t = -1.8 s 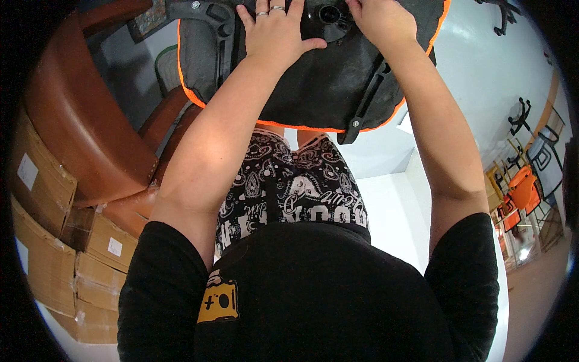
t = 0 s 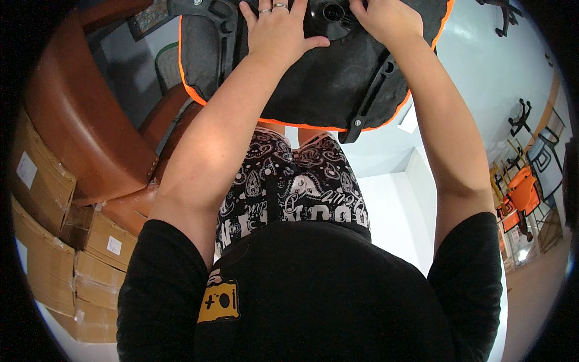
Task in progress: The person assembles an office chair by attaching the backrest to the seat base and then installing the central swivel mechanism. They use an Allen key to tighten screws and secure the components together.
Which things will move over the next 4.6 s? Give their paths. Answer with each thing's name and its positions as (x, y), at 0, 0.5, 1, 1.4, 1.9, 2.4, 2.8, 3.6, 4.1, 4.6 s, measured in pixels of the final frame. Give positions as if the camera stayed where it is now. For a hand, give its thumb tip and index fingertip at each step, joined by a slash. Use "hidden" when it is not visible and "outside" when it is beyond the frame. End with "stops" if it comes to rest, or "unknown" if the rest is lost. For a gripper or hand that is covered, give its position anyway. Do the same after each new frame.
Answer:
silver screw: hidden hidden hidden hidden hidden (276, 38) (343, 39) hidden hidden hidden
silver screw: hidden hidden hidden hidden (273, 30) (269, 36) (294, 41) hidden hidden (319, 41)
right hand: outside/(373, 8) outside/(371, 3) outside/(373, 2) outside/(370, 5) (330, 76)/(321, 68) (285, 53)/(283, 41) (342, 42)/(343, 35) (327, 37)/(345, 37) (338, 41)/(356, 44) (357, 41)/(375, 48)

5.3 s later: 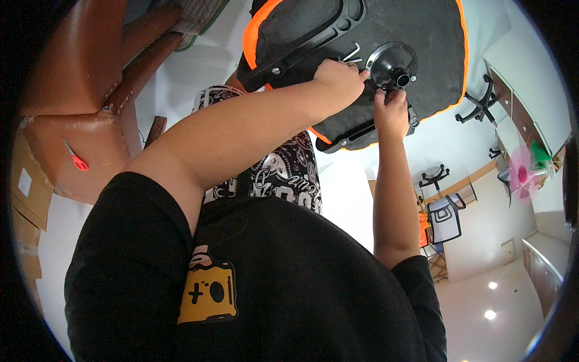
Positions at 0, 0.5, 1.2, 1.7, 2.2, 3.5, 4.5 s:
silver screw: (329, 80) (329, 80) (329, 80) (309, 69) hidden hidden hidden
silver screw: (389, 92) (395, 90) (388, 87) (379, 83) stops
silver screw: (367, 75) (371, 64) hidden hidden (367, 56) stops
left hand: (350, 83)/(364, 73) (362, 81)/(360, 75) (361, 54)/(355, 47) (342, 33)/(336, 23) (350, 45)/(360, 34) (343, 45)/(365, 34) (350, 46)/(357, 35)
right hand: (383, 88)/(388, 96) (380, 91)/(384, 98) (371, 78)/(373, 85) (307, 71)/(311, 63) (396, 27)/(397, 19) (385, 23)/(389, 27) (396, 18)/(398, 27)

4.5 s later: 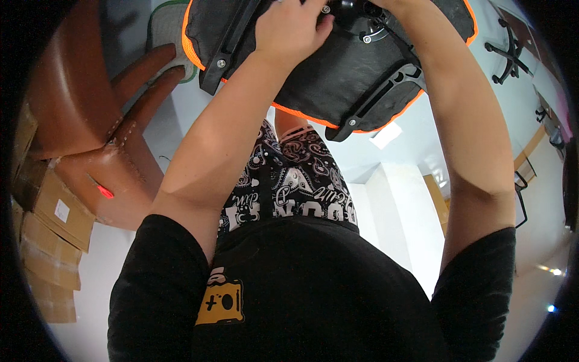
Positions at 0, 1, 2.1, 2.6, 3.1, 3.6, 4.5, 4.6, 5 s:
left hand: (324, 16)/(325, 1) (324, 8)/outside (324, 12)/outside (327, 11)/outside (332, 8)/outside (328, 8)/outside (340, 17)/(333, 4) (341, 19)/(336, 7) (345, 22)/(341, 14)

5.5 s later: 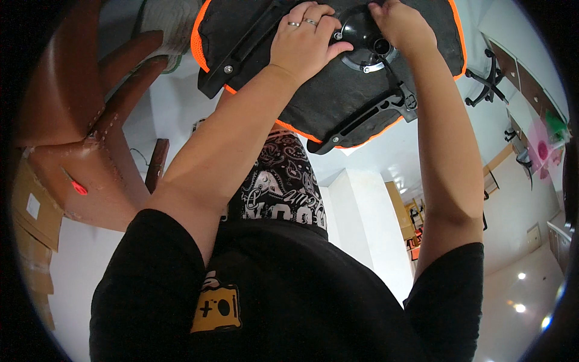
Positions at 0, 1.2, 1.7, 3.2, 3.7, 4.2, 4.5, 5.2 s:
left hand: (340, 38)/(336, 31) (341, 45)/(343, 39) (341, 41)/(338, 28) (364, 71)/(365, 60) (367, 69)/(367, 59) (368, 67)/(369, 61) (367, 71)/(369, 61) (364, 71)/(366, 62)
right hand: (381, 7)/(388, 15) (393, 19)/(396, 20) (400, 48)/(406, 52) (394, 43)/(403, 46) (395, 35)/(406, 39) (394, 32)/(402, 38) (393, 35)/(402, 43) (397, 36)/(403, 43)

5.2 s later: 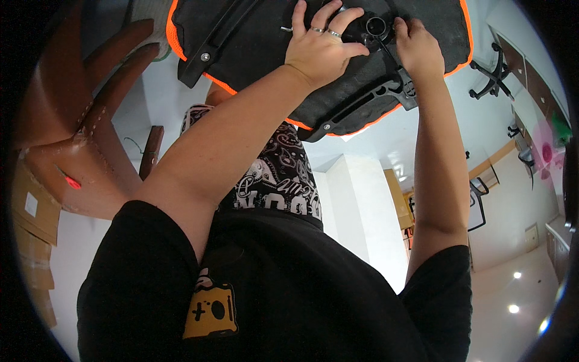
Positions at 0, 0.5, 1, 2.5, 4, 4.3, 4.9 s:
silver screw: (364, 55) (364, 55) (363, 58) (367, 65) (383, 65) (379, 66) (372, 67)
left hand: (362, 55)/(364, 46) (361, 55)/(360, 47) (339, 43)/(347, 38) (311, 11)/outside (320, 6)/outside (320, 6)/outside (314, 7)/outside
right hand: (398, 20)/(406, 28) (395, 27)/(405, 29) (356, 59)/(370, 55) (373, 74)/(384, 79) (385, 69)/(391, 77) (383, 66)/(392, 72) (378, 72)/(388, 75)

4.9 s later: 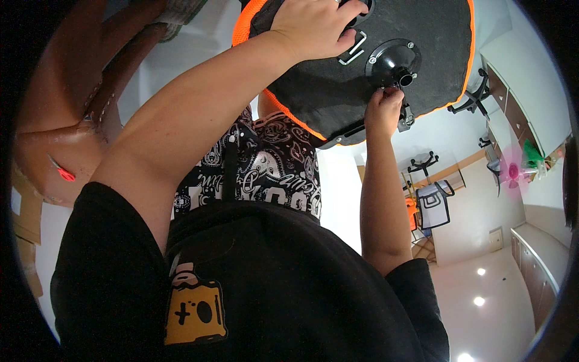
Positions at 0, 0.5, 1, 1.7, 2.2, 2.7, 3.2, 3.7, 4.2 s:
silver Allen key: (353, 58) (353, 58) (353, 58) (386, 96) (384, 83) (385, 81) (387, 79) (372, 85) hidden
left hand: (355, 29)/(361, 10) (355, 30)/(362, 9) (355, 29)/(362, 10) (345, 14)/outside outside outside (341, 1)/outside (345, 8)/outside (344, 17)/outside
right hand: (381, 89)/(388, 92) (384, 86)/(381, 92) (379, 86)/(381, 89) (378, 92)/(383, 91) (379, 82)/(382, 79) (382, 79)/(384, 77) (382, 80)/(385, 79) (383, 80)/(382, 81) (369, 57)/(378, 55)

